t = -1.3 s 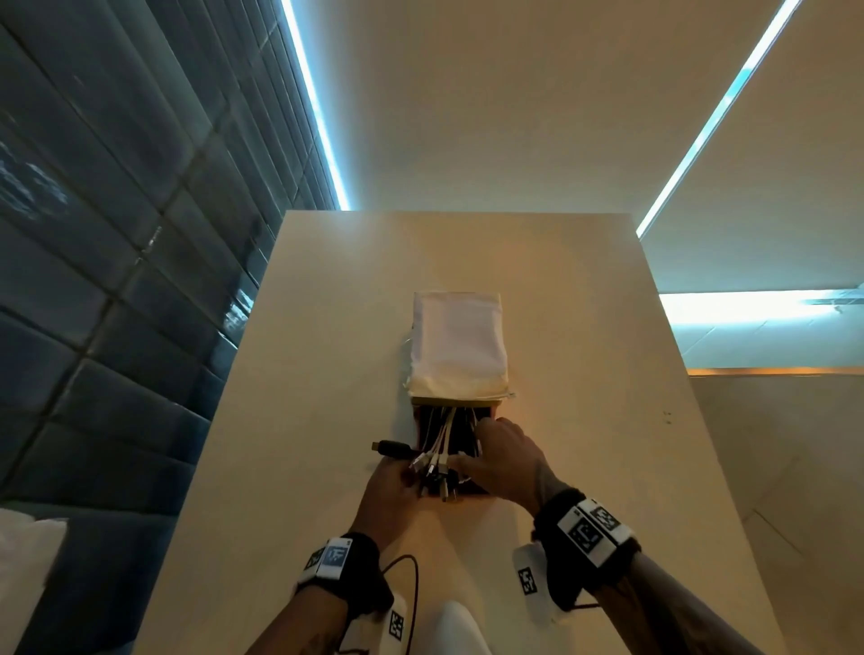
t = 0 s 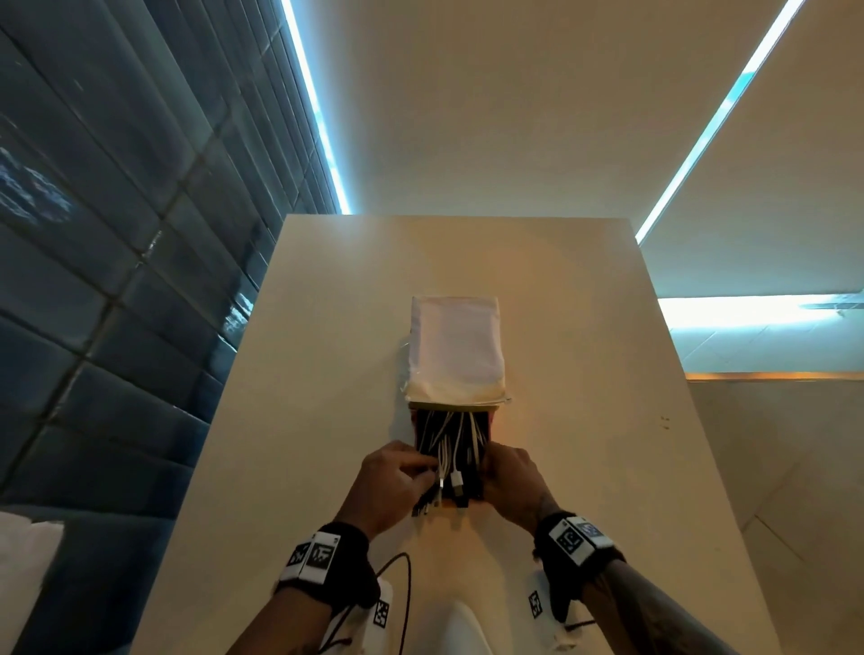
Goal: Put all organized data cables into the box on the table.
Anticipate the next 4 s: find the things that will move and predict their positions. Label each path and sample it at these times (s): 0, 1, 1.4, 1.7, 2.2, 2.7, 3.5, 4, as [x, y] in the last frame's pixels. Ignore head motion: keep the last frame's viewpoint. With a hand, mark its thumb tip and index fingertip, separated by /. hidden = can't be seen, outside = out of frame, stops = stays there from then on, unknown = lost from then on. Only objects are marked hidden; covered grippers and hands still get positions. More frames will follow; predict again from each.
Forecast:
bundle of black and white data cables: [450, 456] [450, 454] [452, 452] [453, 452] [453, 446] [454, 446] [451, 416] hidden
small reddish-brown box drawer: [451, 462] [451, 462] [451, 462] [451, 462] [451, 462] [453, 458] [452, 428] [451, 420]
left hand: [427, 473]/[438, 463] [432, 505]/[422, 490] [436, 491]/[425, 477] [457, 500]/[431, 471] [454, 478]/[431, 463] [452, 477]/[421, 476] [443, 418]/[421, 423] [419, 424]/[411, 399]
right hand: [473, 478]/[481, 476] [466, 472]/[476, 485] [463, 485]/[482, 474] [479, 488]/[482, 477] [469, 490]/[473, 482] [457, 464]/[482, 473] [469, 410]/[482, 419] [473, 432]/[487, 396]

